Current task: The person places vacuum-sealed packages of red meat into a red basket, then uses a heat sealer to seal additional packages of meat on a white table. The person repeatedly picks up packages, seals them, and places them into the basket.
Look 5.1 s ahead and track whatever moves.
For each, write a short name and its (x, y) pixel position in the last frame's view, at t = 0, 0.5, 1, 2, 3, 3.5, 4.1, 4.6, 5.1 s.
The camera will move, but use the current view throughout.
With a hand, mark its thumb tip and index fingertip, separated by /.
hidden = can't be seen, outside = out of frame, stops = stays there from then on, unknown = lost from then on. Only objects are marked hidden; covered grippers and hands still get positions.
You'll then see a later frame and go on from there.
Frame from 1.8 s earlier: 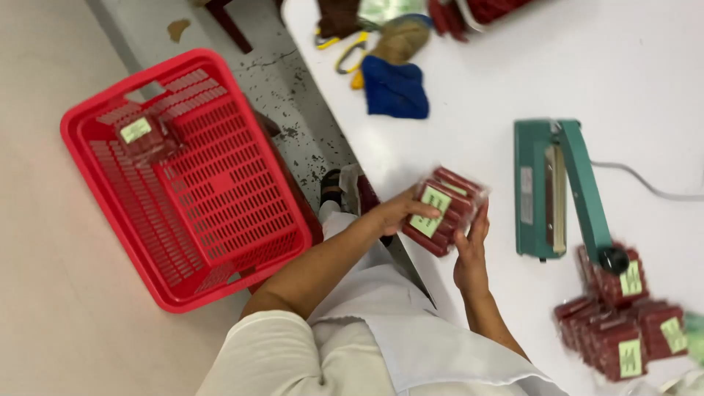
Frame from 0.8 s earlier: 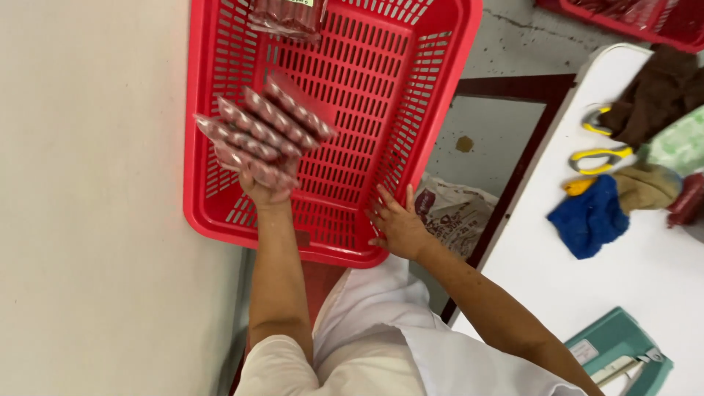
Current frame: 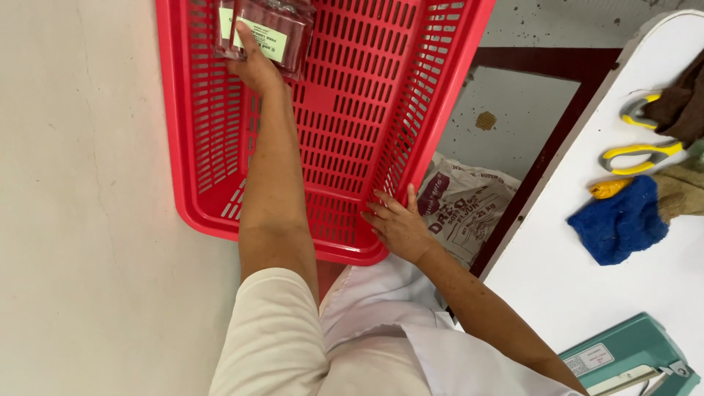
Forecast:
labelled pack of red sausages: outside outside outside outside outside outside outside outside (601, 377)
teal heat sealer: (624, 361) (624, 361) (624, 361) (624, 361) (624, 361) (624, 361) (624, 361) (624, 361) (621, 375)
left hand: (240, 26)/(226, 67) (219, 27)/(244, 40) (339, 91)/(330, 60) (331, 76)/(320, 67) (475, 271)/(445, 218) (492, 335)/(512, 309) outside outside (616, 392)/(604, 367)
right hand: (375, 230)/(362, 214) (375, 226)/(363, 211) (372, 223)/(363, 210) (368, 234)/(359, 214) outside outside outside outside outside

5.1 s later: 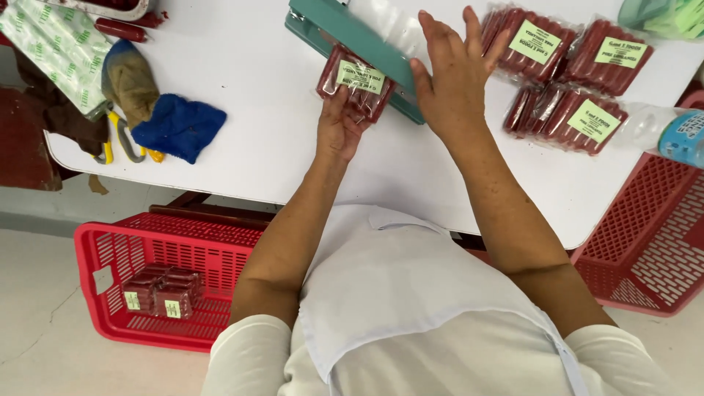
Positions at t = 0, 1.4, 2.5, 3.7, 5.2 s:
labelled pack of red sausages: (356, 81) (356, 86) (332, 202) (347, 210) (339, 208)
teal heat sealer: (357, 49) (359, 58) (364, 142) stops
left hand: (346, 88)/(347, 77) (341, 88)/(344, 76) (317, 208)/(318, 173) (333, 209)/(334, 177) (325, 203)/(328, 172)
right hand: (418, 57)/(425, 15) (444, 83)/(420, 35) (391, 196)/(393, 132) (415, 207)/(402, 154) (420, 215)/(420, 207)

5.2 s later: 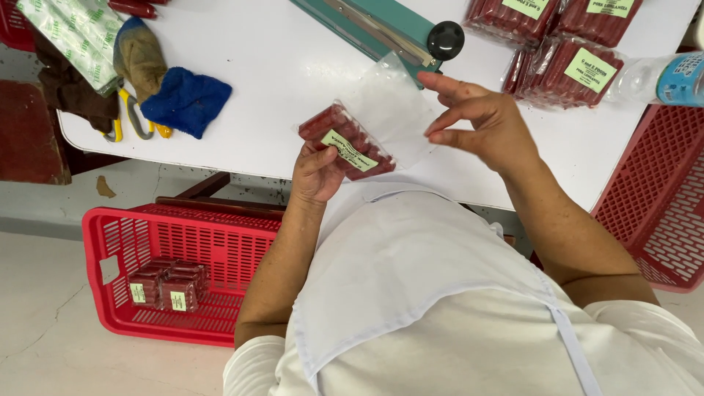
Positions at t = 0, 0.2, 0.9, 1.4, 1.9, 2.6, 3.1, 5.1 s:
labelled pack of red sausages: (349, 142) (341, 141) (339, 140) (341, 142) (345, 140) (347, 141) (348, 123) (365, 38)
teal heat sealer: (374, 26) (374, 26) (374, 26) (374, 26) (374, 26) (374, 26) (374, 26) (401, 47)
left hand: (334, 151)/(336, 122) (327, 147)/(330, 121) (324, 147)/(329, 121) (328, 148)/(331, 121) (331, 147)/(335, 120) (335, 150)/(340, 122) (349, 127)/(337, 104) (342, 43)/(350, 38)
right hand: (430, 137)/(429, 128) (477, 100)/(480, 95) (441, 170)/(430, 126) (426, 161)/(439, 96) (420, 174)/(423, 139) (437, 142)/(443, 138) (367, 139)/(370, 79) (451, 49)/(445, 41)

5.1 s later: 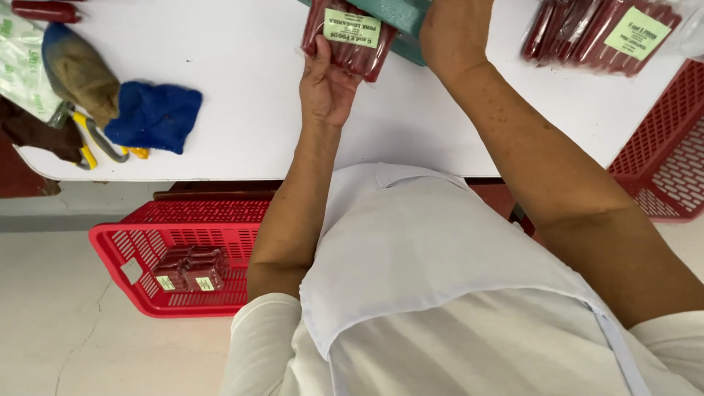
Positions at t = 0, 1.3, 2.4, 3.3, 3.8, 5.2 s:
labelled pack of red sausages: (350, 35) (346, 62) (238, 109) stops
labelled pack of red sausages: outside outside outside (378, 157) (377, 80) (328, 151)
teal heat sealer: (394, 18) (354, 5) outside stops
left hand: (321, 37)/(329, 17) (333, 82)/(325, 50) (255, 122)/(193, 105) (360, 133)/(372, 105) (363, 69)/(368, 39) (292, 142)/(291, 109)
right hand: (458, 17)/(450, 12) outside outside (422, 143)/(429, 127) outside (420, 135)/(395, 63)

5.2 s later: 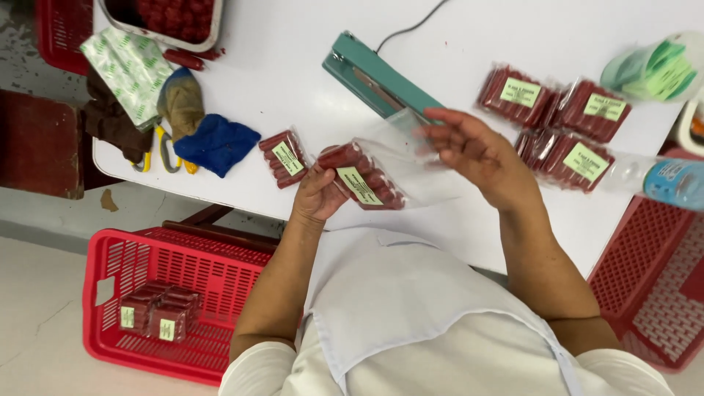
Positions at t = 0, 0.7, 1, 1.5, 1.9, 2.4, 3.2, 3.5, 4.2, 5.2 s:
labelled pack of red sausages: (363, 177) (345, 201) (341, 200) (359, 210) (361, 201) (368, 217) (361, 213) (351, 195) (395, 119) (386, 113)
left hand: (332, 174)/(340, 150) (320, 189)/(324, 165) (317, 193)/(331, 157) (325, 196)/(327, 165) (327, 194)/(328, 164) (331, 195)/(333, 165) (331, 195)/(338, 167) (325, 188)/(334, 163) (375, 117)/(382, 105) (364, 112)/(369, 105)
right hand: (439, 156)/(430, 109) (412, 210)/(429, 156) (414, 201)/(442, 128) (420, 182)/(466, 109) (506, 149)/(542, 96) (416, 196)/(463, 125) (422, 186)/(425, 136) (490, 116)/(505, 87) (433, 98)/(431, 79) (446, 112)/(435, 101)

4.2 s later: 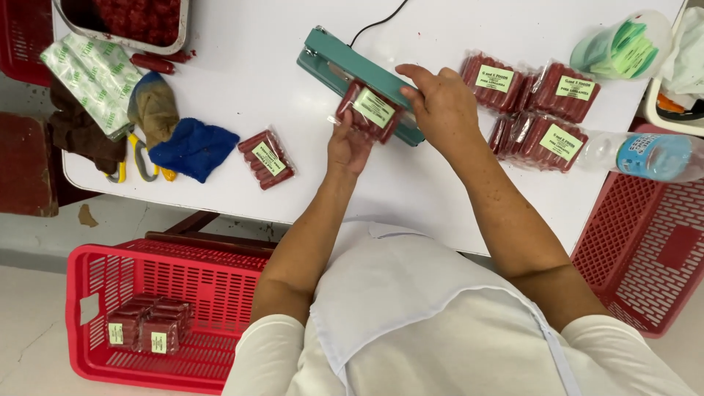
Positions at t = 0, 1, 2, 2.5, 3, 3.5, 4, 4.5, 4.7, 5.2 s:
labelled pack of red sausages: (370, 111) (361, 107) (360, 109) (341, 167) (278, 172) (261, 155) stops
labelled pack of red sausages: (492, 81) (492, 81) (492, 81) (492, 81) (492, 81) (487, 77) (432, 143) (362, 182) (362, 181) (370, 181)
left hand: (350, 110)/(356, 98) (339, 106)/(345, 99) (347, 106)/(348, 98) (332, 161)/(327, 143) (276, 163)/(255, 152) (251, 150)/(219, 151) (413, 155)/(410, 126) (349, 164)/(361, 151) (349, 173)/(356, 162) (361, 171)/(363, 162)
right hand: (405, 88)/(402, 68) (421, 101)/(408, 91) (420, 98)/(406, 91) (359, 161)/(357, 122) (409, 207)/(404, 190) (482, 104)/(491, 43) (412, 186)/(479, 127) (401, 186)/(409, 123) (422, 174)/(441, 113) (427, 188)/(457, 146)

